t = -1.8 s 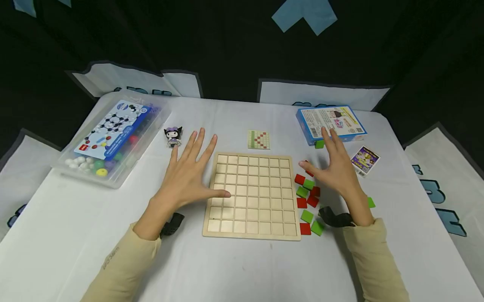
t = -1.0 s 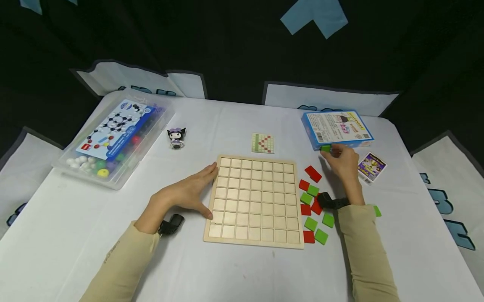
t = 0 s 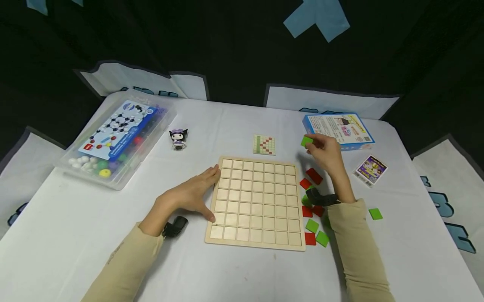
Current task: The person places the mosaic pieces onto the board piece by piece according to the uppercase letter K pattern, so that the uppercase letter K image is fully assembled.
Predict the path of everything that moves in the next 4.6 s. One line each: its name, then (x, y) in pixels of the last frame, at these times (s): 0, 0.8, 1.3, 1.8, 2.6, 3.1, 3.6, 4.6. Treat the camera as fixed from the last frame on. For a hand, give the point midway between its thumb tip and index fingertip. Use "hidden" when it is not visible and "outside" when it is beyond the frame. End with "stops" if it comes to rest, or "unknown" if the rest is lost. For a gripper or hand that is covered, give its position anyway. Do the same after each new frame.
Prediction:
green square mosaic tile: (306, 142) (238, 159) (237, 164) stops
green square mosaic tile: (309, 192) (309, 192) (309, 192) (309, 192) (309, 192) (309, 192) (313, 191) (282, 159)
right hand: (299, 140) (233, 155) (232, 161) (233, 161) (249, 162) (303, 177) (307, 188) (274, 157)

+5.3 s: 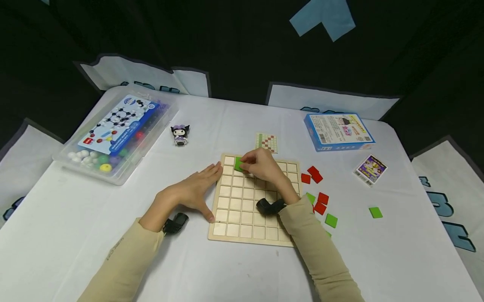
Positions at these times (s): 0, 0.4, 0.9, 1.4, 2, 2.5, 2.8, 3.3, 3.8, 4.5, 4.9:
green square mosaic tile: (310, 198) (310, 198) (310, 198) (310, 198) (310, 198) (309, 198) (309, 197) (308, 197) (305, 183) (255, 161) (236, 176)
right hand: (234, 164) (232, 167) (233, 168) (235, 168) (235, 169) (243, 168) (273, 170) (302, 196) (296, 186) (250, 159) (234, 171)

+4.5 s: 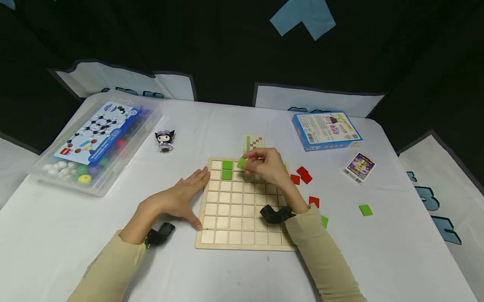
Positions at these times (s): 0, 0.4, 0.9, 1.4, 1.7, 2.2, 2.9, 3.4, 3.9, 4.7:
green square mosaic tile: (243, 164) (224, 180) (225, 185) stops
right hand: (238, 162) (222, 176) (221, 181) (222, 182) (223, 182) (223, 182) (277, 171) (354, 187) (358, 206) (355, 204)

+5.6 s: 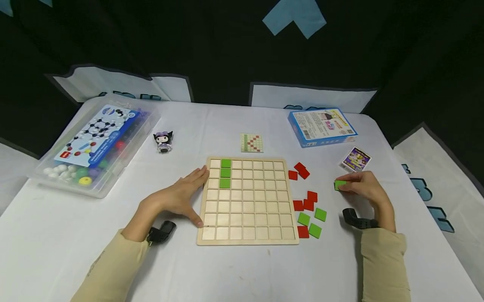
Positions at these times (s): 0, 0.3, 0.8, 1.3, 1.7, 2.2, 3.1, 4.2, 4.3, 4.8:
green square mosaic tile: (340, 185) (326, 181) (278, 169) (239, 181) (228, 192) (224, 194) stops
right hand: (331, 182) (318, 176) (272, 167) (235, 180) (223, 187) (219, 193) (221, 194) (272, 187) (282, 187) (315, 201)

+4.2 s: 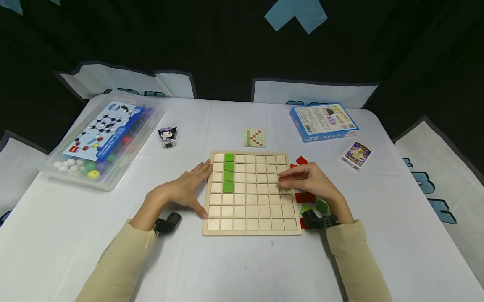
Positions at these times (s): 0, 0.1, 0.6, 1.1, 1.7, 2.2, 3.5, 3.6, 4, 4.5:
green square mosaic tile: (321, 206) (321, 206) (321, 206) (321, 207) (321, 193) (323, 182) (265, 161) (255, 163) (227, 194) (227, 198)
right hand: (275, 180) (284, 181) (317, 194) (316, 205) (317, 193) (317, 184) (262, 160) (252, 163) (223, 191) (222, 196)

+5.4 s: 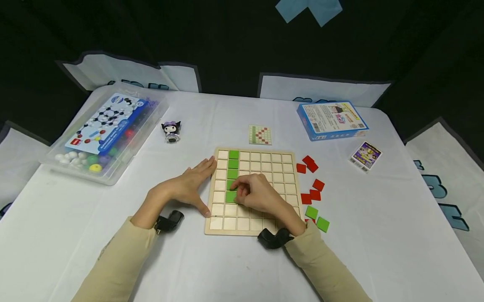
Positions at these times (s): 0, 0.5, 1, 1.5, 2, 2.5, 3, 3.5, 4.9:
green square mosaic tile: (312, 212) (312, 212) (312, 212) (312, 212) (311, 209) (313, 200) (313, 204) (313, 188) (230, 211)
right hand: (229, 195) (239, 196) (284, 193) (305, 202) (307, 207) (308, 201) (306, 204) (306, 188) (224, 207)

